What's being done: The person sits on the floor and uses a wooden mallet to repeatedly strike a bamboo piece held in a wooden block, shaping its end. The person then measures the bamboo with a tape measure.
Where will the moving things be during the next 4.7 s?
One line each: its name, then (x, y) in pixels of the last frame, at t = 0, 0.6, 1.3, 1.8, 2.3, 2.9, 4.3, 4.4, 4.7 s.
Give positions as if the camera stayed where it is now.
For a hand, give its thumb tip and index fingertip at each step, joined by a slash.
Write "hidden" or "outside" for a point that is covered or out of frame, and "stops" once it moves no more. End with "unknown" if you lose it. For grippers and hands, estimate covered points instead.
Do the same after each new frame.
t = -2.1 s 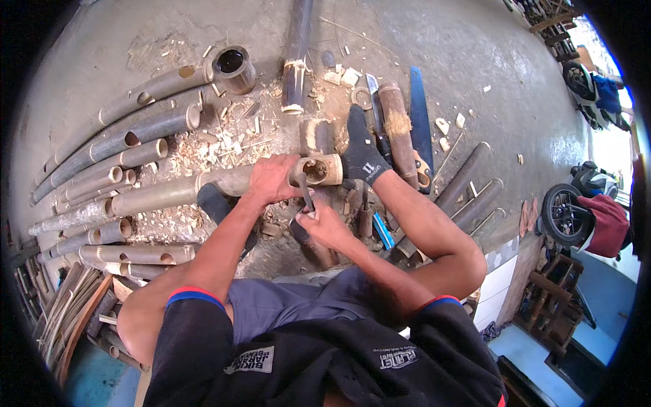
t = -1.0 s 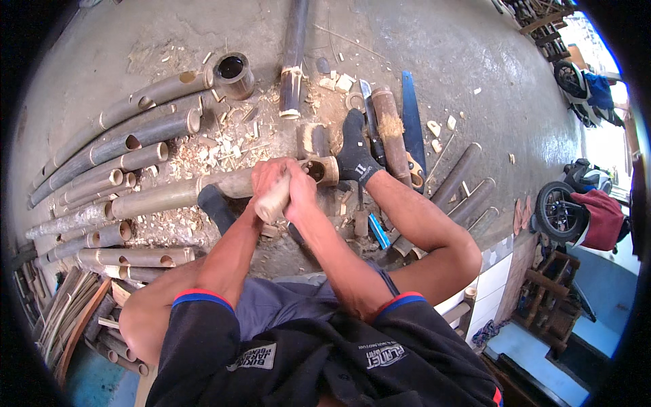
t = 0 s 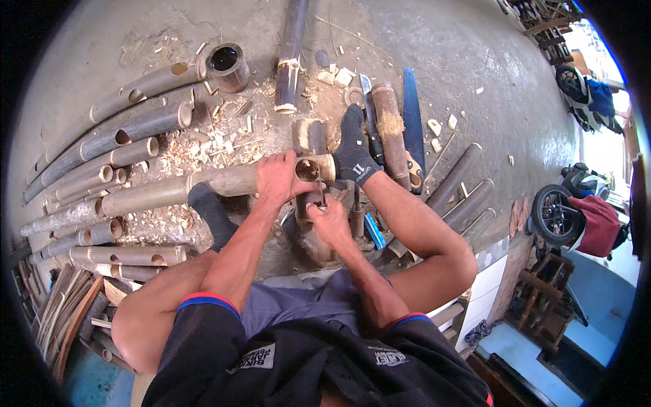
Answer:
curved knife with wooden handle: (322, 212) (325, 177) (270, 195) (324, 222) (371, 150) (268, 130) (341, 121) (336, 119) (259, 156)
left hand: (317, 190)/(292, 160) (307, 188)/(288, 157) (282, 174)/(280, 164) (298, 191)/(282, 158) (365, 128)/(359, 115) (253, 137)/(283, 129) (337, 120)/(328, 145) (329, 118)/(322, 140) (262, 171)/(271, 163)
right hand: (311, 206)/(316, 206) (322, 190)/(333, 184) (288, 156)/(280, 166) (312, 207)/(319, 189) (370, 116)/(343, 118) (239, 127)/(250, 123) (348, 108)/(345, 110) (334, 103)/(334, 106) (235, 163)/(239, 156)

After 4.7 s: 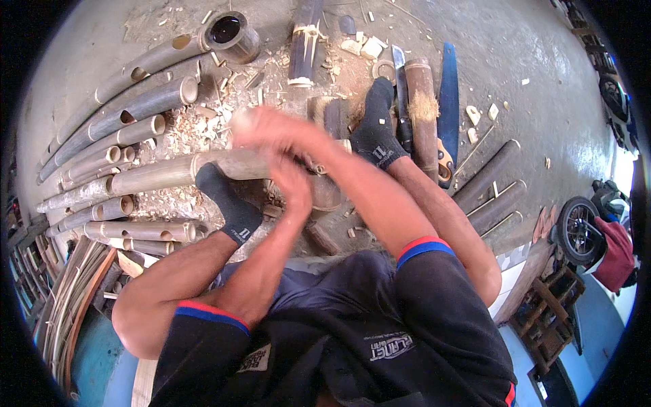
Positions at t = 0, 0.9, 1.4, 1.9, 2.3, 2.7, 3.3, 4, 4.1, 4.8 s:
curved knife with wooden handle: (267, 137) (356, 89) (244, 182) (325, 93) (383, 145) (314, 90) (385, 137) (249, 169) (246, 168) (320, 92)
left hand: (269, 155)/(281, 144) (337, 92)/(335, 121) (272, 161)/(283, 147) (323, 98)/(340, 121) (379, 151)/(373, 153) (297, 90)/(327, 115) (375, 127)/(369, 151) (271, 163)/(283, 151) (273, 159)/(288, 147) (313, 104)/(337, 130)
right hand: (237, 147)/(245, 138) (346, 70)/(347, 75) (229, 188)/(230, 169) (299, 75)/(309, 78) (396, 117)/(391, 124) (281, 62)/(288, 63) (393, 109)/(388, 119) (229, 174)/(235, 160) (230, 173)/(238, 155) (303, 74)/(321, 77)

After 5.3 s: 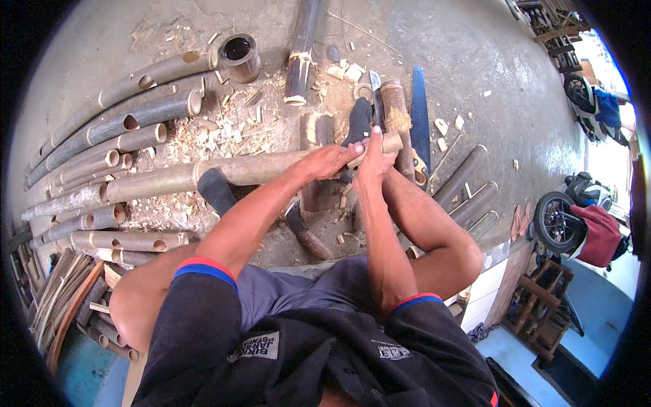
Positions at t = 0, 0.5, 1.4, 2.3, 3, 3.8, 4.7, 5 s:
curved knife with wooden handle: (368, 151) (387, 176) (306, 221) (350, 198) (325, 203) (352, 167) (283, 161) (319, 223)
left hand: (359, 144)/(345, 165) (412, 155)/(359, 164) (306, 184)/(303, 145) (332, 171)/(306, 152) (315, 180)/(300, 150) (329, 172)/(305, 148) (291, 166)/(289, 154) (304, 183)/(293, 148)
right hand: (374, 127)/(374, 134) (381, 185)/(415, 160) (302, 204)/(308, 198) (336, 192)/(337, 195) (312, 198)/(318, 195) (340, 179)/(345, 172) (303, 141)/(294, 150) (312, 203)/(314, 204)

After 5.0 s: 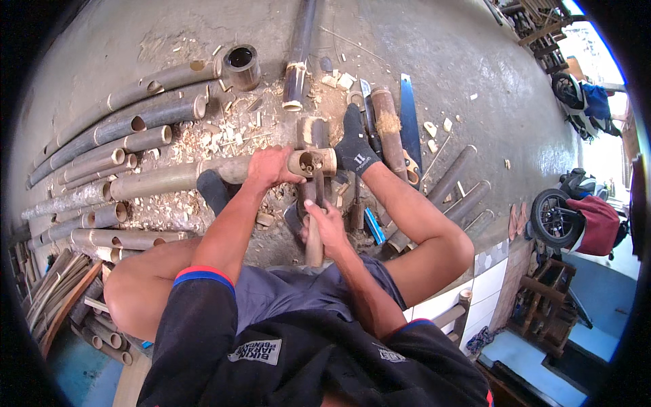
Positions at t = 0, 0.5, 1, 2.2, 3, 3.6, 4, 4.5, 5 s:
curved knife with wooden handle: (316, 219) (295, 211) (350, 192) (283, 118) (280, 115) (335, 109) (360, 138) (269, 142) (310, 100)
left hand: (302, 184)/(291, 152) (315, 186)/(300, 154) (323, 174)/(302, 153) (275, 122)/(303, 127) (271, 122)/(301, 127) (324, 110)/(337, 140) (354, 130)/(341, 159) (273, 151)/(281, 151) (315, 117)/(298, 112)
right hand: (309, 199)/(311, 201) (293, 196)/(299, 196) (332, 189)/(336, 183) (263, 114)/(269, 117) (262, 113)/(267, 115) (326, 101)/(328, 107) (365, 120)/(361, 124) (249, 143)/(253, 143) (391, 110)/(401, 109)

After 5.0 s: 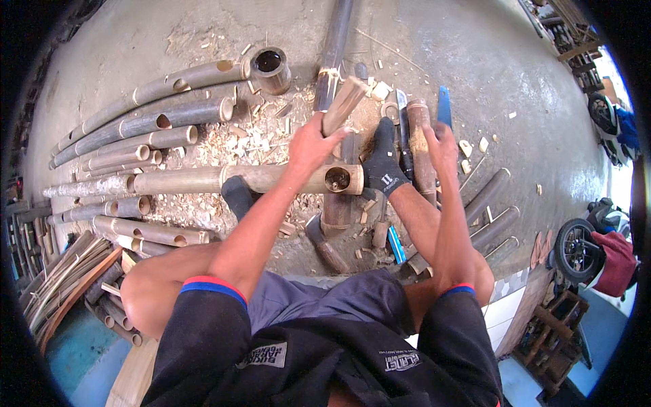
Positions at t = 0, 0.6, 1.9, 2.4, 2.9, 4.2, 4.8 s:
curved knife with wooden handle: (338, 114) (273, 149) stops
frayed bamboo mallet: (421, 148) (420, 144) (417, 144) (417, 146) (423, 147) (425, 149) (426, 93)
chisel with wooden handle: (380, 229) (380, 229) (378, 211) (225, 42) (220, 54) (331, 145) (324, 143)
left hand: (342, 132)/(325, 125) (310, 187)/(300, 157) (367, 219)/(374, 190) (239, 36)/(234, 39) (211, 51)/(221, 52) (351, 145)/(347, 141) (344, 142)/(339, 144)
right hand: (423, 128)/(433, 126) (420, 160)/(428, 158) (388, 192)/(385, 176) (423, 172)/(436, 169) (423, 173)/(440, 170) (402, 221)/(428, 177) (407, 170)/(439, 108)

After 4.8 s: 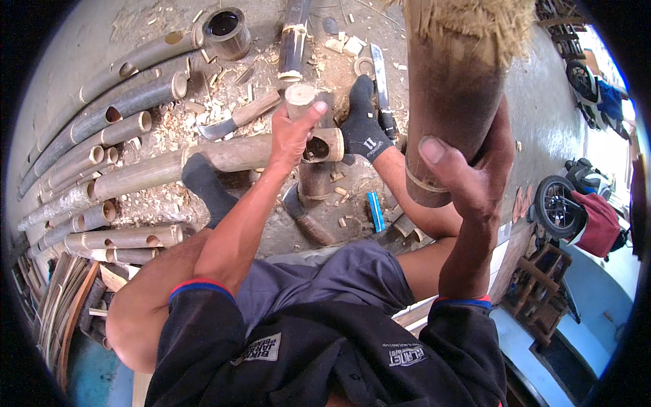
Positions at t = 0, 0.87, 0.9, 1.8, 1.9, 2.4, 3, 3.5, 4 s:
frayed bamboo mallet: (463, 51) (366, 50) (393, 51) (310, 174) (306, 171) (313, 195) (382, 183) (399, 149) (441, 165)
chisel with wooden handle: (300, 107) (299, 115) (298, 117) hidden hidden hidden (268, 75) (184, 17) (296, 98)
left hand: (322, 104)/(315, 106) (322, 122)/(317, 114) (322, 122)/(317, 114) (321, 159)/(319, 138) (307, 155)/(312, 136) (326, 168)/(322, 149) (284, 64)/(282, 68) (199, 1)/(194, 9) (321, 93)/(308, 86)
right hand: (424, 144)/(454, 68) (354, 144)/(380, 68) (357, 142)/(392, 63) (341, 230)/(368, 177) (337, 241)/(368, 185) (330, 258)/(356, 212) (361, 234)/(380, 207) (371, 214)/(391, 180) (403, 231)/(408, 189)

